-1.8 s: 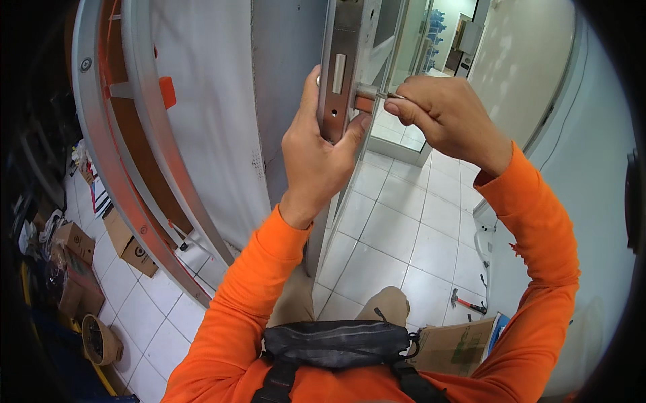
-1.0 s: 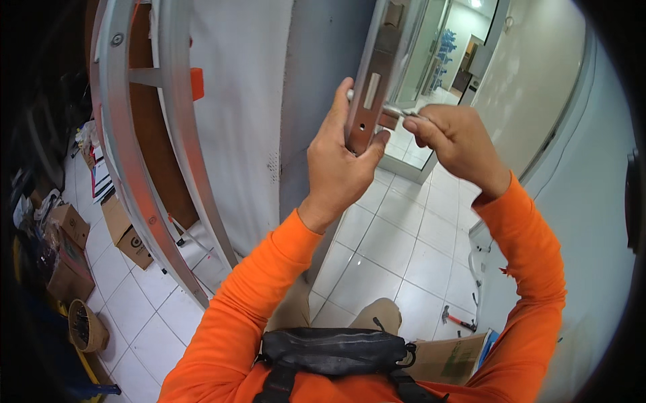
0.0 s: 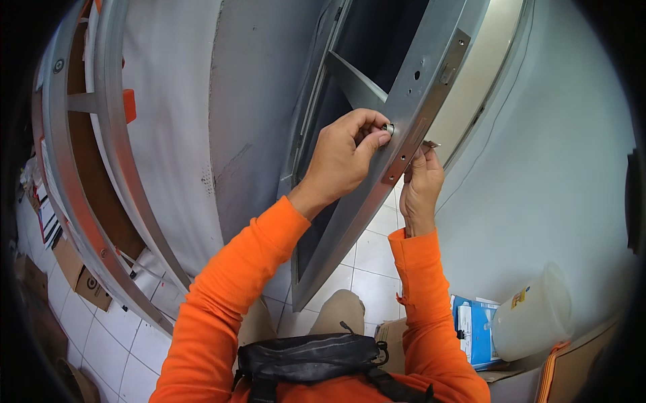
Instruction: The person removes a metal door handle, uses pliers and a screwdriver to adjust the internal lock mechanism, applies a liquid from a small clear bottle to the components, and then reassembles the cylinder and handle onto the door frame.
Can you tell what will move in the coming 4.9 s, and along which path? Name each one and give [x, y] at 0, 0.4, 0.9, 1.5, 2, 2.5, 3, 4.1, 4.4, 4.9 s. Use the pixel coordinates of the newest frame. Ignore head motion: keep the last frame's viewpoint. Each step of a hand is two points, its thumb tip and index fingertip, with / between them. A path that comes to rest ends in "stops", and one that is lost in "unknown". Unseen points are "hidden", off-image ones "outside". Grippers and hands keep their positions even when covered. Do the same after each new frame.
gray metal door with glass panels: [378, 151] [381, 161] [371, 156] [382, 156] [393, 155] [329, 246] [350, 219] [374, 166] [375, 162] [387, 169]
bunch of silver keys: hidden hidden hidden hidden hidden hidden hidden [367, 128] [373, 125] [396, 134]
left hand: [384, 135]/[383, 128] [383, 141]/[385, 125] [382, 189]/[361, 122] [394, 186]/[373, 127] [403, 182]/[383, 125] [292, 247]/[296, 257] [282, 346]/[281, 346] [359, 130]/[363, 125] [355, 122]/[364, 120] [378, 132]/[390, 129]
right hand: [414, 148]/[408, 143] [415, 165]/[404, 158] [392, 178]/[405, 145] [402, 175]/[413, 133] [407, 170]/[414, 130] [338, 199]/[393, 175] [356, 211]/[385, 197] [346, 216]/[369, 198] [345, 216]/[371, 196] [358, 217]/[380, 200]

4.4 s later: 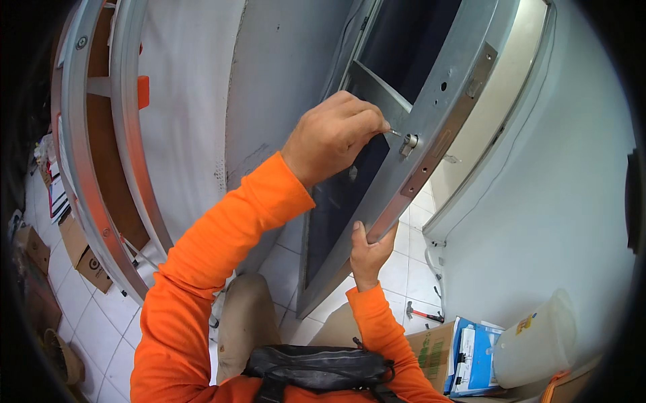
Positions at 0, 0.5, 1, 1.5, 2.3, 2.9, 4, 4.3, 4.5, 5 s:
gray metal door with glass panels: [392, 171] [403, 180] [390, 163] [390, 163] [390, 163] [390, 163] [390, 163] [414, 181] [415, 179] [408, 180]
bunch of silver keys: [392, 132] [414, 143] [345, 175] [376, 280] [351, 284] [355, 283] [409, 156] [417, 138] stops
small clear bottle: hidden hidden [500, 340] [496, 346] [392, 296] [389, 299] [387, 266] [374, 228] [370, 228] [360, 227]
left hand: [374, 127]/[383, 126] [397, 140]/[408, 137] [333, 167]/[342, 163] [373, 279]/[377, 277] [353, 292]/[365, 286] [355, 298]/[372, 274] [400, 163]/[402, 151] [412, 144]/[412, 136] stops
right hand: [357, 224]/[385, 206] [370, 226]/[393, 211] [404, 308]/[410, 302] [492, 344]/[502, 351] [378, 307]/[384, 291] [373, 311]/[382, 294] [374, 261]/[386, 251] [363, 226]/[374, 217] [362, 226]/[374, 216] [352, 224]/[363, 217]

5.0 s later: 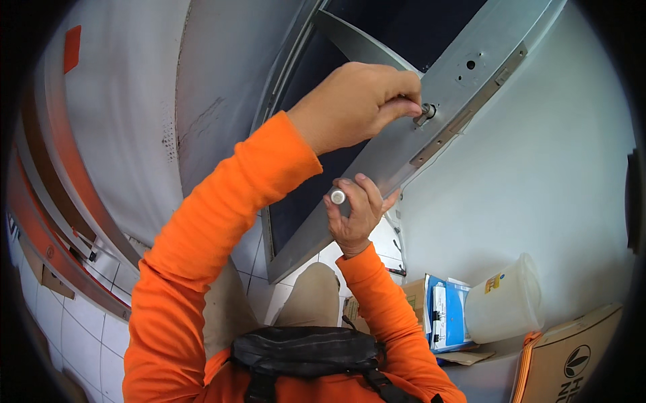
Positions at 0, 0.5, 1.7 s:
bunch of silver keys: [416, 107] [412, 105] [381, 101]
small clear bottle: [340, 200] [340, 194] [354, 199]
left hand: [413, 109]/[410, 100] [420, 114]/[414, 104] [383, 107]/[389, 87]

